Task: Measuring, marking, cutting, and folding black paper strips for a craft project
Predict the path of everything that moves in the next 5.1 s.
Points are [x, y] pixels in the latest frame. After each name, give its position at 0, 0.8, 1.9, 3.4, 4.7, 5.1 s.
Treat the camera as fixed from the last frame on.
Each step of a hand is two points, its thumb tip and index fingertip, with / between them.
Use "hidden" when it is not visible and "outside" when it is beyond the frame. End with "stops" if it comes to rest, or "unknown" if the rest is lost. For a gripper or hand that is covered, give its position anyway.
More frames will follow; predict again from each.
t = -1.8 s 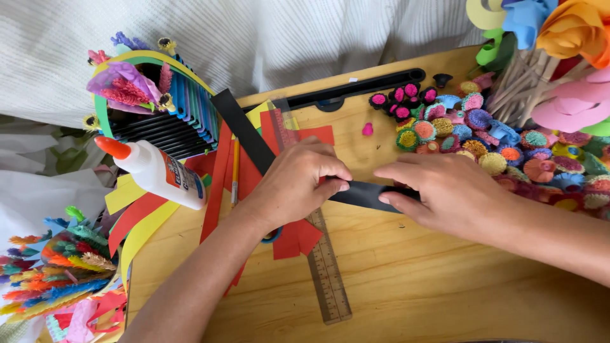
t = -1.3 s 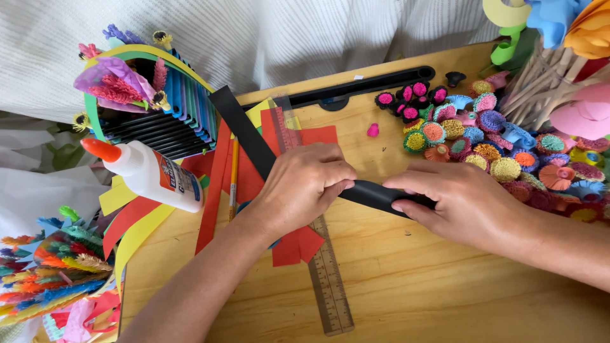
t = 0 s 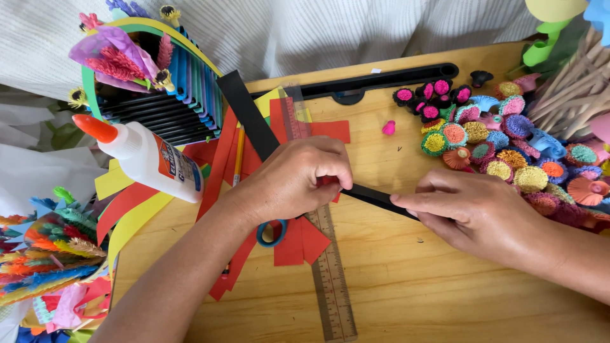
left hand: [338, 183]/[347, 188] [337, 187]/[350, 190] [337, 188]/[348, 192] [339, 187]/[350, 190] [331, 184]/[347, 192] [325, 181]/[346, 196]

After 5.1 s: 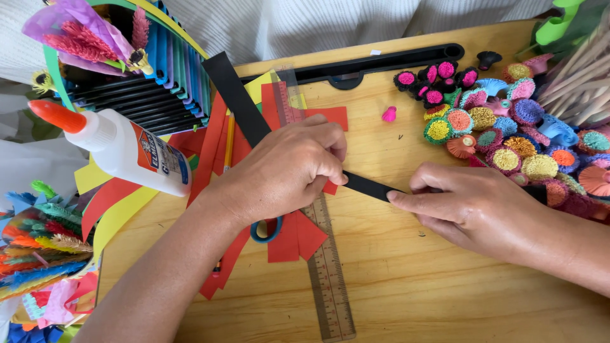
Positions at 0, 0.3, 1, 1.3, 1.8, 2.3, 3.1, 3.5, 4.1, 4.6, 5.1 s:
black paper strip: [393, 195] [393, 195] [394, 196] [396, 196] [397, 194] [397, 195] [396, 193] [406, 192] stops
left hand: [320, 173]/[343, 188] [323, 182]/[331, 195] [339, 189]/[325, 200] [345, 199]/[349, 206] [350, 202]/[356, 203] [353, 202]/[365, 186] [357, 205]/[375, 176] [372, 178]/[356, 182] [351, 197]/[380, 169] [354, 199]/[386, 173] [357, 198]/[386, 172]
right hand: [415, 209]/[391, 202] [416, 208]/[391, 200] [414, 208]/[392, 202] [416, 207]/[390, 201] [418, 206]/[389, 197] [416, 208]/[389, 197] [419, 206]/[393, 198] [423, 200]/[416, 191] [434, 204]/[417, 191] [432, 205]/[422, 192] [436, 204]/[426, 189]

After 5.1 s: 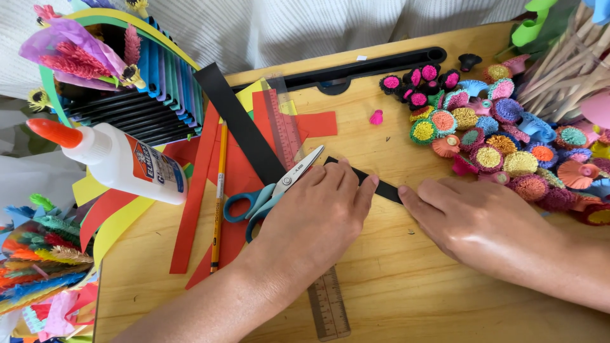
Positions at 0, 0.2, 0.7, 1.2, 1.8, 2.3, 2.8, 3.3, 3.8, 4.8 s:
black paper strip: [396, 196] [396, 196] [396, 196] [401, 193] [395, 189] [395, 189] [390, 187] stops
left hand: [346, 201]/[373, 175] [348, 200]/[372, 175] [358, 197]/[363, 173] [343, 178]/[341, 176] [340, 188]/[372, 167] [340, 188]/[373, 167] [339, 188]/[373, 167] [340, 187]/[376, 171] [342, 189]/[377, 169] [357, 186]/[379, 168]
right hand: [422, 204]/[411, 190] [434, 208]/[409, 189] [425, 204]/[409, 190] [416, 201]/[412, 188] [426, 203]/[409, 187] [429, 201]/[409, 187] [403, 187]/[404, 186] [415, 192]/[406, 188] [428, 200]/[399, 180] [436, 204]/[399, 178]

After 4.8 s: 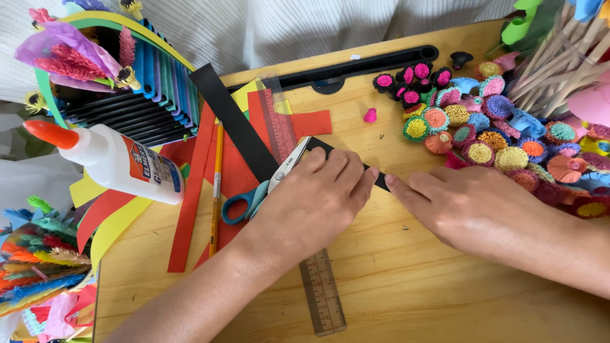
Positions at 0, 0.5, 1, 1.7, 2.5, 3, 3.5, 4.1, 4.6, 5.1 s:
black paper strip: [384, 183] [401, 134] [331, 138] [324, 112] [326, 121] [329, 113] [329, 110] [330, 108] [330, 106] [334, 93]
left hand: [352, 184]/[372, 165] [311, 136]/[292, 101] [320, 122]/[330, 136] [318, 121]/[330, 134] [327, 127]/[333, 141] [326, 129]/[333, 142] [327, 134]/[330, 146] [326, 134]/[332, 147] [328, 133]/[329, 149] [328, 132]/[334, 143]
right hand: [430, 200]/[394, 175] [415, 166]/[404, 149] [357, 152]/[352, 141] [342, 100]/[326, 78] [324, 121]/[323, 86] [329, 117]/[327, 76] [328, 116]/[324, 77] [328, 116]/[325, 77] [327, 115]/[325, 76] [329, 116]/[326, 89]

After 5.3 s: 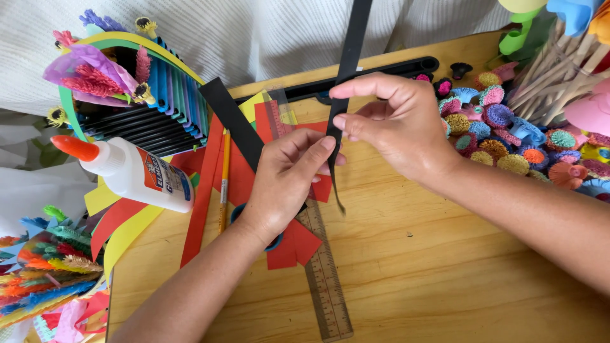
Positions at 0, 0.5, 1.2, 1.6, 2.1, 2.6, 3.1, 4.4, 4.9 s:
black paper strip: [340, 100] [339, 95] [360, 85] [357, 75] [343, 84] [345, 83] [351, 76] [341, 77] [349, 69]
left hand: [331, 139]/[338, 148] [328, 154]/[327, 150] [328, 165]/[324, 172] [319, 134]/[326, 144] [333, 142]/[342, 149] [337, 143]/[337, 156] [338, 145]/[342, 153] [336, 144]/[333, 154] [335, 143]/[340, 149]
right hand: [333, 120]/[332, 96] [333, 129]/[329, 112] [353, 90]/[357, 65] [348, 96]/[351, 63] [334, 120]/[333, 91] [333, 119]/[335, 87] [339, 108]/[342, 80] [331, 129]/[333, 87] [337, 118]/[340, 69]

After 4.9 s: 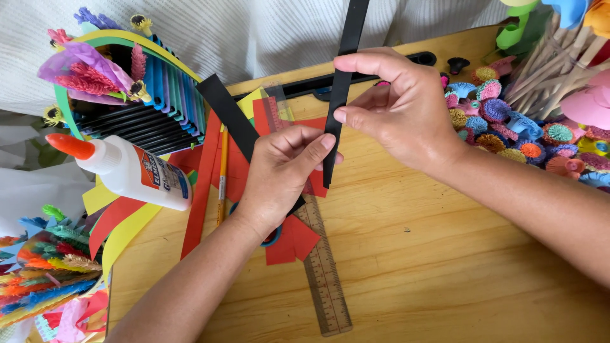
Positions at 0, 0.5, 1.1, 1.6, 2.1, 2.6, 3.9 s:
right hand: [335, 114]/[338, 64] [336, 113]/[338, 63] [334, 114]/[336, 66] [331, 119]/[328, 96] [333, 118]/[330, 92] [332, 117]/[330, 94] [333, 125]/[325, 85]

